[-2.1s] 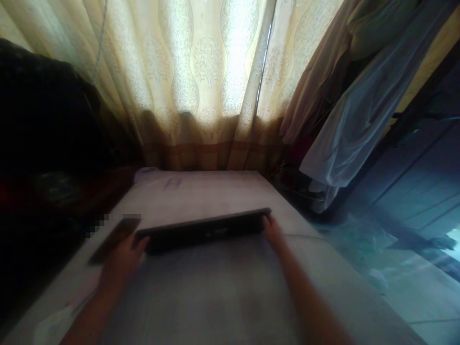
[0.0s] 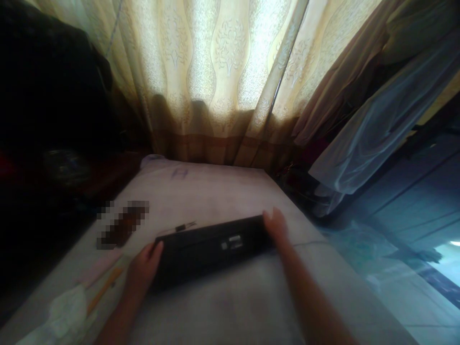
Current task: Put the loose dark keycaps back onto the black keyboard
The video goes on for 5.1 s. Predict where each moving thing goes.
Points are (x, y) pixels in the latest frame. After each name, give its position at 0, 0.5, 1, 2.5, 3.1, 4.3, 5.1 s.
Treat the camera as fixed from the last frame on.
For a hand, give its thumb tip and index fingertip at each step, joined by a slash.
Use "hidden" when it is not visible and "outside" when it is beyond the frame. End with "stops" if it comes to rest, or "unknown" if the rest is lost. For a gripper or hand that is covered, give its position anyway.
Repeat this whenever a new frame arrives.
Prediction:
black keyboard: (212, 251) (216, 235) (221, 253) (216, 261) stops
small white wipe: (70, 305) (70, 305) (70, 305) (64, 322) (111, 279) (270, 236) (257, 234)
left hand: (160, 243)/(161, 249) (151, 238)/(151, 228) (139, 263)/(146, 247) (70, 323)/(59, 316) (112, 277)/(115, 265) (157, 254)/(155, 243) unknown

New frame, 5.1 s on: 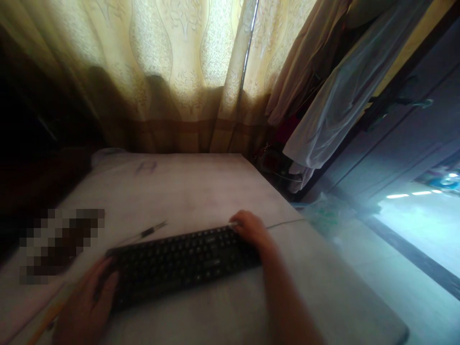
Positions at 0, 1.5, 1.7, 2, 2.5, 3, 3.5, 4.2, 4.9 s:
small white wipe: (234, 224) hidden hidden (248, 227) stops
smartphone: (65, 245) hidden hidden (120, 254) (126, 259) (136, 256) (128, 259) stops
right hand: (238, 224)/(230, 223) (242, 227)/(237, 223) (238, 226)/(234, 218) (192, 241)/(182, 232) (153, 250)/(148, 230) (122, 292)/(106, 276) (130, 279)/(121, 267) (140, 270)/(134, 262) (170, 240)/(162, 236)

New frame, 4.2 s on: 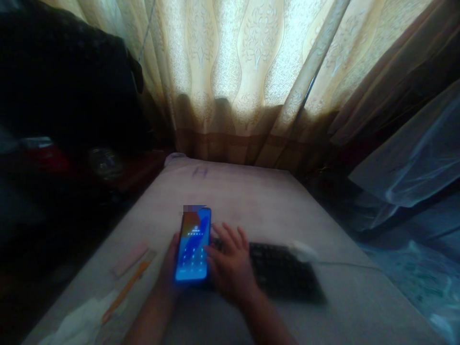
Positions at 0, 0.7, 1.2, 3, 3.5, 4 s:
right hand: (208, 256)/(204, 248) (232, 239)/(224, 234) (243, 232)/(237, 228) (213, 257)/(204, 249) (225, 244)/(217, 237) (301, 244)/(300, 239)

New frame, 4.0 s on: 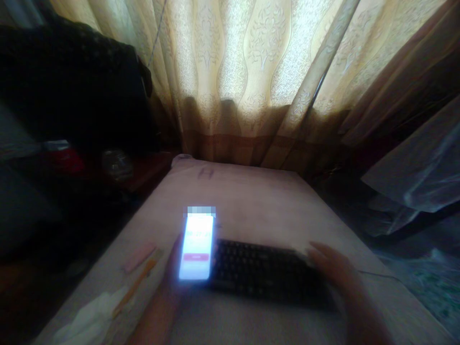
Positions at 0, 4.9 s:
smartphone: (198, 244) (157, 217)

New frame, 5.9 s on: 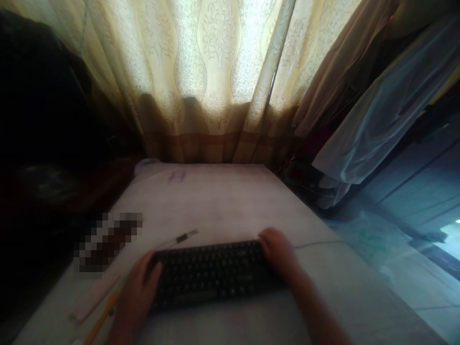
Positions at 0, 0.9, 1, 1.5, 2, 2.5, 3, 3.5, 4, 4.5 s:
small white wipe: hidden hidden hidden hidden hidden hidden (192, 254) (175, 269) (173, 269) hidden
left hand: (157, 263)/(154, 252) (159, 262)/(156, 252) (158, 262)/(155, 252) (157, 265)/(155, 256) (156, 277)/(161, 267) (154, 277)/(160, 266) (155, 276)/(159, 264) (154, 277)/(159, 265) (151, 275)/(156, 263) (137, 273)/(143, 262)
right hand: (262, 238)/(257, 237) (240, 238)/(235, 240) (242, 237)/(238, 239) (226, 243)/(222, 245) (210, 256)/(205, 259) (176, 263)/(173, 264) (193, 255)/(188, 258) (179, 277)/(177, 280) (176, 269)/(172, 270) (167, 287)/(164, 288)

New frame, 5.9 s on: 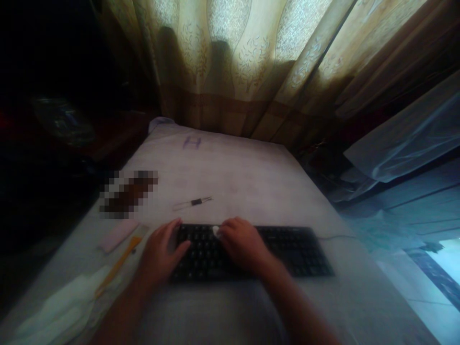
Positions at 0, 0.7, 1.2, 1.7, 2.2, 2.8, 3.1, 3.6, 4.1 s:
black keyboard: (241, 263) (253, 251) (242, 246) (237, 245) stops
small white wipe: (216, 231) (304, 225) (298, 220) (306, 223) (279, 224) (268, 227) (260, 227) (239, 218) (240, 224)
wire keycap puller: (196, 202) (196, 202) (196, 202) (195, 192) stops
left hand: (186, 239)/(180, 220) (194, 255)/(190, 224) (179, 211)/(177, 201) (185, 195)/(182, 196) (178, 222)/(172, 215) (180, 222)/(176, 215) stops
right hand: (220, 238)/(218, 237) (305, 219)/(299, 220) (302, 219)/(292, 218) (312, 223)/(302, 220) (286, 229)/(276, 224) (272, 230)/(267, 233) (265, 231)/(261, 233) (245, 222)/(239, 221) (244, 226)/(243, 228)

